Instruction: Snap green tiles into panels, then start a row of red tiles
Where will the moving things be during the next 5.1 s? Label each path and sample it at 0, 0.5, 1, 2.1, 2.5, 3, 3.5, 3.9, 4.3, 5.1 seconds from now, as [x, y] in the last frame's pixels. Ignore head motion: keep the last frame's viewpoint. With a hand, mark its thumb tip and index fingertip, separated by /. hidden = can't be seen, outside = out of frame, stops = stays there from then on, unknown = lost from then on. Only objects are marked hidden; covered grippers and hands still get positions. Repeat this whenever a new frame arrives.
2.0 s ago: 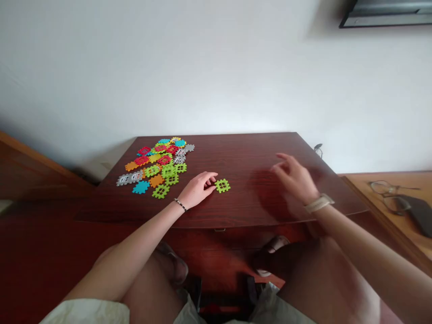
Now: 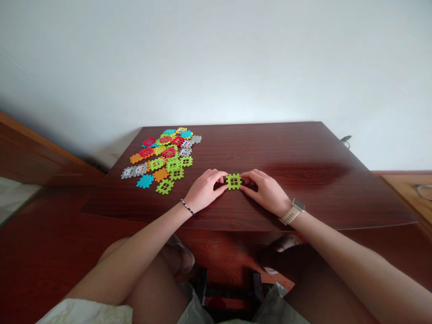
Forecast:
left hand: [225, 186]/[229, 179] [227, 187]/[231, 179] [227, 186]/[230, 180] [225, 186]/[230, 179] [203, 169]/[204, 160] [267, 232]/[281, 211] [249, 196]/[257, 181] [197, 165]/[199, 158] [193, 168]/[196, 162] [191, 167]/[191, 158]
right hand: [241, 186]/[240, 180] [242, 188]/[241, 182] [242, 188]/[243, 184] [241, 189]/[242, 183] [242, 190]/[243, 184] [228, 200]/[218, 185] [227, 203]/[220, 192] [228, 203]/[221, 190] [229, 203]/[222, 193] [240, 192]/[236, 176]

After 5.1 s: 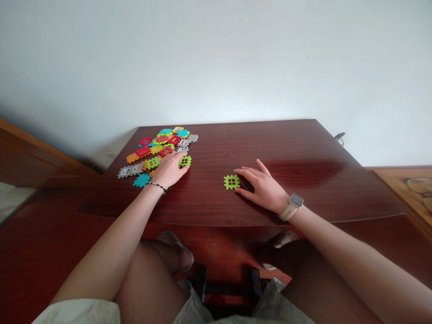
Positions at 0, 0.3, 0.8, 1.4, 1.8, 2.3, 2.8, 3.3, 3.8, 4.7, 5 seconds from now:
green window tile: [185, 162] [186, 162] [191, 162] [199, 166] [210, 173] [215, 178] [216, 179] stops
left hand: [188, 165]/[188, 156] [188, 165]/[189, 156] [192, 166]/[193, 155] [202, 171]/[203, 159] [213, 178]/[215, 167] [218, 183]/[222, 171] [219, 185]/[223, 173] stops

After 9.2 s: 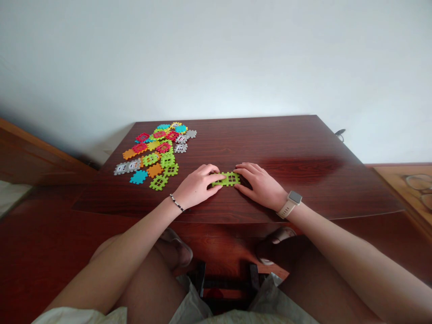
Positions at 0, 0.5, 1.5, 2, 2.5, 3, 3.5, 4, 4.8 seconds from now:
left hand: [220, 184]/[226, 179] [220, 184]/[226, 179] [220, 184]/[227, 180] [222, 188]/[228, 181] [226, 198]/[229, 180] [227, 202]/[231, 180] [222, 200]/[233, 183] stops

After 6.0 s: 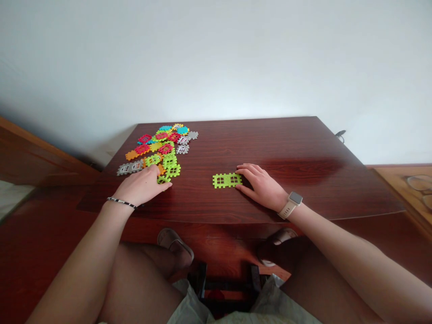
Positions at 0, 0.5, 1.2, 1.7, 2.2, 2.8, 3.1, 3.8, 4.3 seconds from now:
green window tile: [164, 179] [187, 181] [204, 181] [203, 181] [200, 176] [202, 173] [204, 173] [207, 177] [208, 178]
left hand: [169, 183]/[158, 180] [190, 185]/[190, 173] [206, 187]/[212, 167] [207, 183]/[213, 169] [204, 169]/[203, 169] [204, 167]/[201, 166] [203, 166]/[202, 165] [209, 173]/[210, 170] [210, 178]/[212, 171]

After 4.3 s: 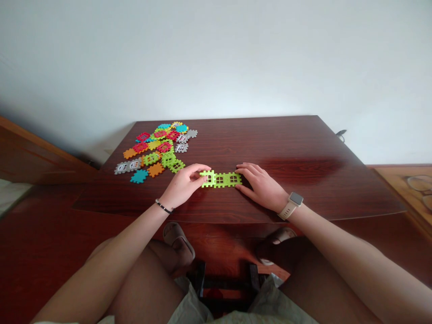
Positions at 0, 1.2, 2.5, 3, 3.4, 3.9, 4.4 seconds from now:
left hand: [209, 178]/[212, 171] [208, 187]/[214, 174] stops

